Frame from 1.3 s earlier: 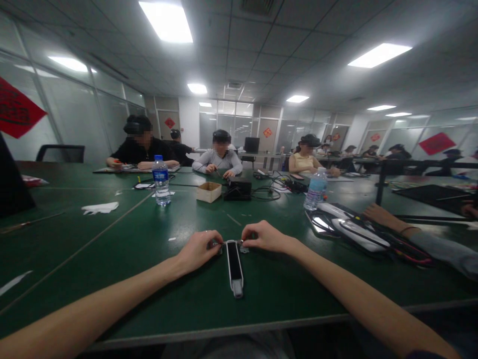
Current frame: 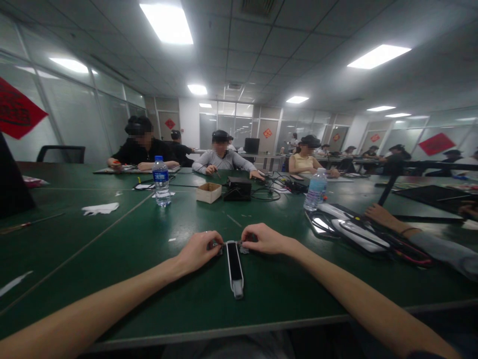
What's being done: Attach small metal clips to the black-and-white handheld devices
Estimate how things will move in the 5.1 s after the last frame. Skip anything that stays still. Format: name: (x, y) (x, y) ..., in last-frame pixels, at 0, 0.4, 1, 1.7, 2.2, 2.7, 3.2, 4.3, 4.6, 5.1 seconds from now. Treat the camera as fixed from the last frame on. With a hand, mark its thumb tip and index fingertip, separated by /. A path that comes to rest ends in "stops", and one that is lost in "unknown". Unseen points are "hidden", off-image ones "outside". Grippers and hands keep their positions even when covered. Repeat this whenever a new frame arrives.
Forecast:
right hand: (243, 246)/(243, 244) (243, 245)/(242, 244) (242, 241)/(242, 245) (242, 237)/(246, 245) (244, 246)/(244, 245) (255, 224)/(255, 225) (267, 232)/(267, 232) (232, 246)/(228, 243) (239, 238)/(235, 236) (243, 242)/(246, 243)

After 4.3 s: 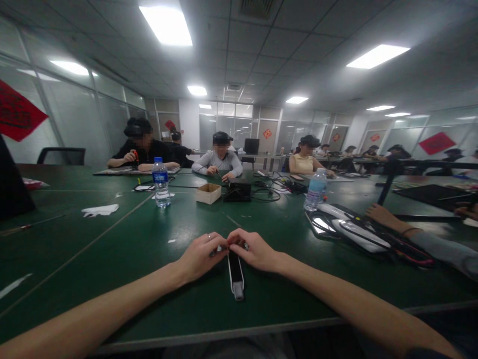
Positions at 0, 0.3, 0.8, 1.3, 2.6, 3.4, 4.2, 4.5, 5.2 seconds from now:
left hand: (224, 250)/(227, 250) (218, 245)/(220, 243) (219, 249)/(220, 247) (220, 247)/(220, 247) stops
right hand: (231, 248)/(227, 245) (238, 240)/(234, 238) (243, 244)/(245, 245) (244, 248)/(245, 247) stops

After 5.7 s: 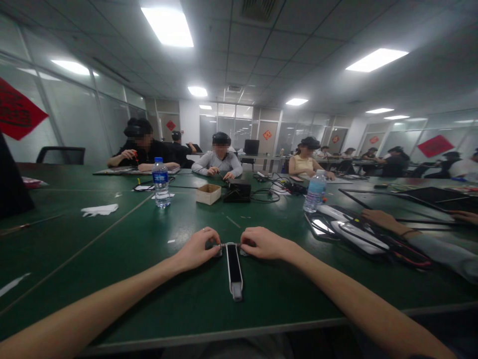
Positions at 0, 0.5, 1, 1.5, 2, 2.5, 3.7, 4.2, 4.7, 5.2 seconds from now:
black-and-white handheld device: (235, 270) (235, 270) (235, 270) (235, 270) (235, 270) (235, 270) (248, 267) hidden hidden hidden
small metal clip: (220, 251) (219, 251) (220, 252) (219, 252) (219, 252) (218, 252) (225, 248) (276, 215) (278, 210) (279, 210)
right hand: (242, 248)/(243, 248) (242, 248)/(243, 248) (242, 248)/(243, 248) (242, 248)/(243, 248) (242, 248)/(243, 248) (237, 250)/(231, 244) (238, 256)/(235, 254) (284, 218)/(278, 212) (283, 210)/(280, 208) (283, 211)/(280, 205)

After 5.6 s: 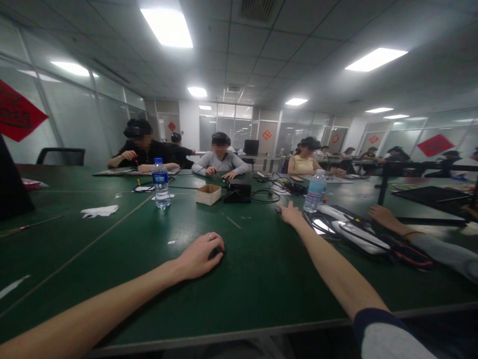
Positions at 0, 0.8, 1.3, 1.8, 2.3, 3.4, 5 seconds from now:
right hand: (282, 212)/(279, 206) (283, 211)/(280, 205) (284, 211)/(281, 205) (284, 211)/(281, 205) (284, 211)/(281, 206) (284, 210)/(289, 206) unknown

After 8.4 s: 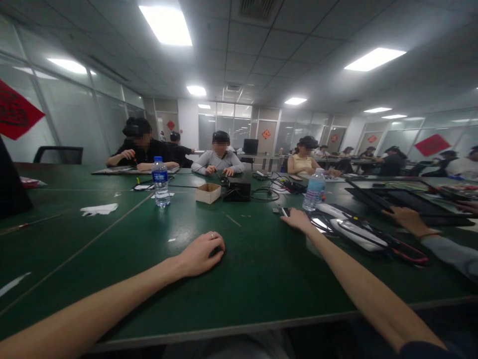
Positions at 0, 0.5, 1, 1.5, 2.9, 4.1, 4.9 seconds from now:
black-and-white handheld device: hidden (290, 213) (290, 209) (290, 208) (293, 210) (231, 272) (231, 272)
small metal clip: (276, 210) (276, 210) (276, 210) (276, 210) (276, 210) (275, 210) (253, 227)
left hand: (222, 254)/(224, 254) (223, 253)/(225, 253) (223, 253)/(225, 254) (224, 253)/(226, 254) (224, 253)/(226, 254) (225, 244)/(226, 249) (225, 245)/(226, 249)

